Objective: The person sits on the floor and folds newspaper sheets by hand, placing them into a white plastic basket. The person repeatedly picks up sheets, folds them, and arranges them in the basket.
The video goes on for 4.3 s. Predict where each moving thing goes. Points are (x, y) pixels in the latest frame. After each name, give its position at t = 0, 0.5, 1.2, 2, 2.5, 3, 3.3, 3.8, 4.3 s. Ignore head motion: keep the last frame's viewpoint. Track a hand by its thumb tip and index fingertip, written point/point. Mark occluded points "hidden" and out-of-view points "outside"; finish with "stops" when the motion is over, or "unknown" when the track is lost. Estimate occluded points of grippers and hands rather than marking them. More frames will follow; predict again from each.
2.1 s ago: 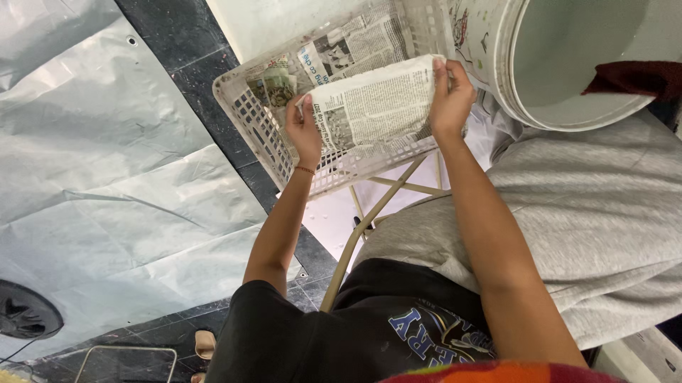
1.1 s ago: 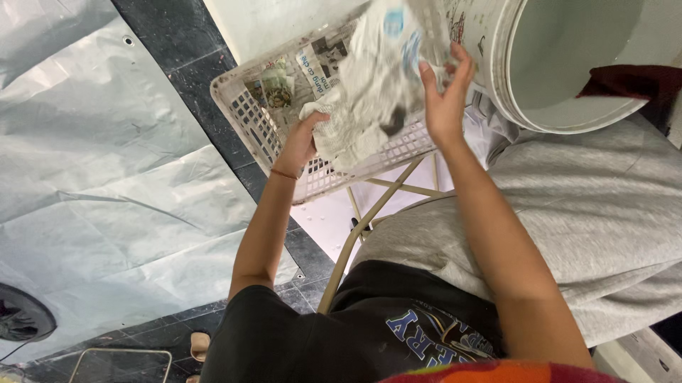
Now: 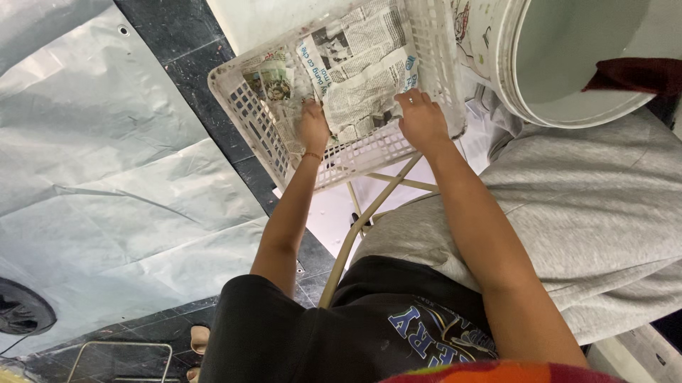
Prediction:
newspaper sheet with green group photo: (313, 131) (313, 131) (321, 148) (335, 87) (344, 98) (375, 99) (371, 70) (394, 83) (376, 92)
left hand: (315, 105)/(318, 116) (337, 122)/(324, 106) (312, 148)/(305, 151) (325, 80)/(316, 75) (345, 85)/(322, 70) (386, 117)/(374, 93) (328, 77)/(318, 68) (360, 110)/(358, 111) (344, 82)/(338, 75)
right hand: (404, 121)/(397, 97) (402, 121)/(402, 101) (401, 122)/(402, 100) (370, 99)/(363, 83) (360, 110)/(362, 94) (375, 95)/(381, 81) (388, 93)/(390, 82) (418, 77)/(438, 56) (412, 80)/(426, 58)

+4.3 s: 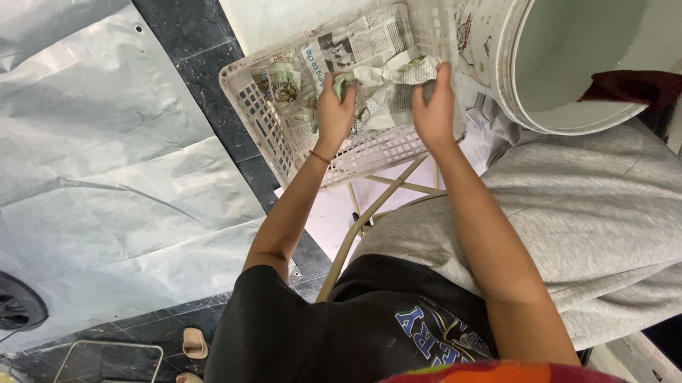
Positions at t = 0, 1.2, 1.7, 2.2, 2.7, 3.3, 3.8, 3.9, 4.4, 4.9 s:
newspaper sheet with green group photo: (386, 94) (401, 90) (397, 85) (395, 90) (390, 91) (378, 93) (384, 101) (396, 89) (401, 67) (393, 62)
left hand: (352, 87)/(346, 79) (357, 95)/(353, 72) (322, 85)/(329, 92) (323, 88)/(330, 88) (326, 92)/(329, 100) (302, 92)/(309, 99) (314, 104)/(311, 100) (324, 96)/(302, 88) (376, 83)/(366, 61) (371, 91)/(357, 80)
right hand: (419, 85)/(434, 63) (455, 58)/(449, 73) (460, 56)/(453, 63) (456, 58)/(450, 66) (449, 61)/(449, 74) (416, 92)/(428, 81) (429, 75)/(433, 70) (437, 70)/(440, 65) (399, 123)/(376, 109) (411, 123)/(403, 111)

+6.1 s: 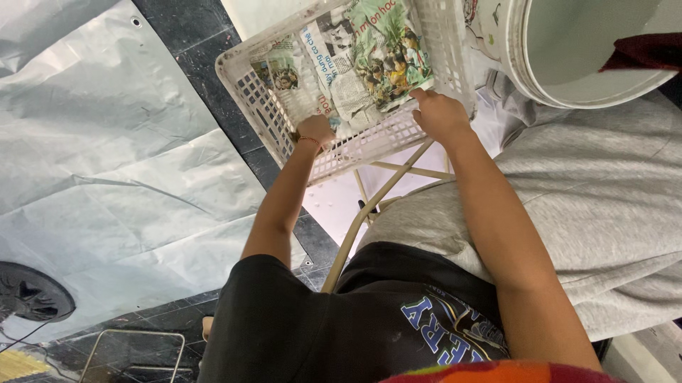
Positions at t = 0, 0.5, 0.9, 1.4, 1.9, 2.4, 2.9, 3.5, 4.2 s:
folded newspaper sheet with red headline and blue print: (318, 133) (374, 85) (405, 86) (393, 105) stops
small newspaper scrap with colour pictures: (277, 71) (277, 71) (277, 71) (273, 63) (289, 68) (321, 91) (309, 76) (294, 59) (288, 50)
left hand: (328, 134)/(322, 131) (369, 111)/(366, 82) (354, 69)/(340, 46) (287, 77)/(278, 53) (313, 85)/(329, 61) (322, 74)/(329, 53) (332, 42)/(331, 7) (317, 85)/(300, 58) (313, 71)/(289, 50)
right hand: (416, 114)/(415, 94) (365, 111)/(380, 88) (407, 86)/(409, 74) (398, 100)/(399, 89) (399, 97)/(402, 86) stops

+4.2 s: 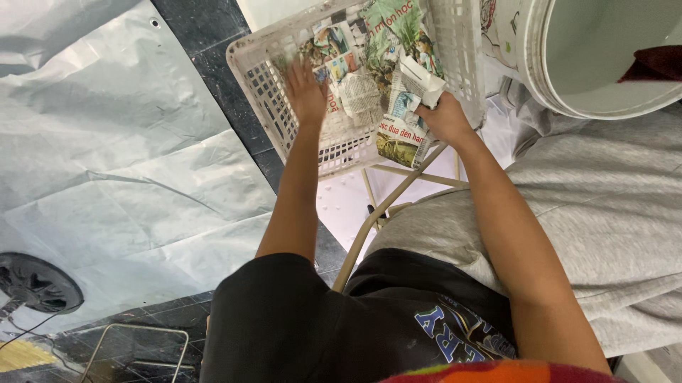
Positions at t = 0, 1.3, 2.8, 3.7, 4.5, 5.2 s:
folded newspaper sheet with red headline and blue print: (408, 110) (409, 109) (395, 110) (420, 132) (421, 135) (427, 87)
left hand: (325, 76)/(303, 55) (290, 79)/(293, 83) (383, 70)/(383, 70) (323, 76)/(297, 75) (337, 116)/(346, 66) (398, 123)/(396, 117)
right hand: (415, 108)/(419, 95) (415, 107)/(421, 96) (403, 117)/(414, 98) (419, 131)/(425, 109) (419, 134)/(424, 112) (438, 71)/(440, 73)

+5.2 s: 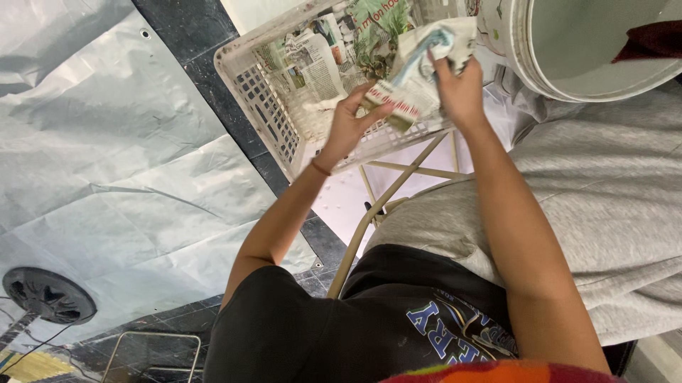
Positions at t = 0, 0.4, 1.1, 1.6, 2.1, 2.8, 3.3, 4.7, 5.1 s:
folded newspaper sheet with red headline and blue print: (421, 72) (422, 81) (442, 72) (432, 77) (432, 75) (434, 74) (432, 77) (411, 83) (379, 73)
torn newspaper strip with blue edge: hidden hidden (326, 93) (291, 80) (292, 81) (293, 82) (290, 81) (287, 92) (287, 92)
left hand: (393, 112)/(390, 105) (375, 122)/(379, 86) (319, 83)/(328, 74) (295, 104)/(284, 65) (296, 108)/(291, 74) (321, 93)/(287, 62) (327, 96)/(291, 53) (393, 94)/(377, 52) (350, 81)/(344, 68)
right hand: (431, 55)/(434, 57) (443, 54)/(450, 61) (444, 53)/(454, 48) (431, 61)/(442, 61) (432, 59)/(444, 58) (430, 59)/(445, 59) (427, 62)/(445, 64) (421, 70)/(423, 72) (427, 62)/(445, 43)

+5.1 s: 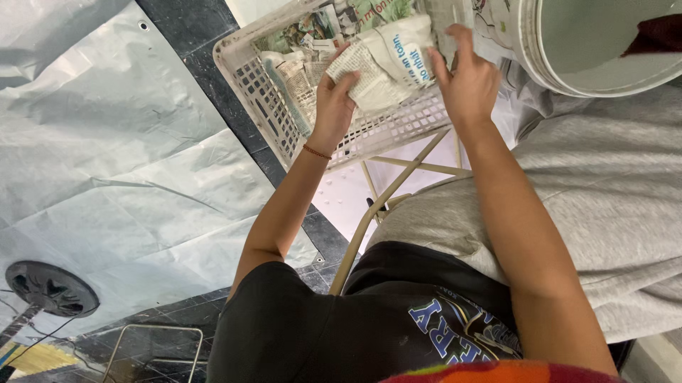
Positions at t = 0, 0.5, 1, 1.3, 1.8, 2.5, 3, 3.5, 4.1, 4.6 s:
folded newspaper sheet with red headline and blue print: (384, 64) (371, 54) (369, 63) (380, 50) (367, 74) (345, 91) (340, 86) (329, 84) (319, 71) (319, 71)
torn newspaper strip with plain text: hidden hidden hidden hidden (430, 135) (440, 134) (437, 133) (422, 118) (399, 90) (365, 82)
left hand: (354, 73)/(348, 60) (358, 83)/(364, 67) (320, 72)/(306, 56) (323, 81)/(312, 68) (326, 108)/(303, 50) (306, 117)/(294, 79) (372, 88)/(324, 65) (375, 98)/(328, 58) (372, 79)/(369, 68) (311, 80)/(317, 81)
right hand: (433, 53)/(452, 32) (385, 77)/(422, 33) (425, 57)/(421, 54) (431, 73)/(438, 70) (419, 106)/(435, 105) (433, 106)/(444, 104) (440, 100)/(438, 102) (420, 80)/(424, 89) (417, 58)/(413, 55) (428, 75)/(432, 74)

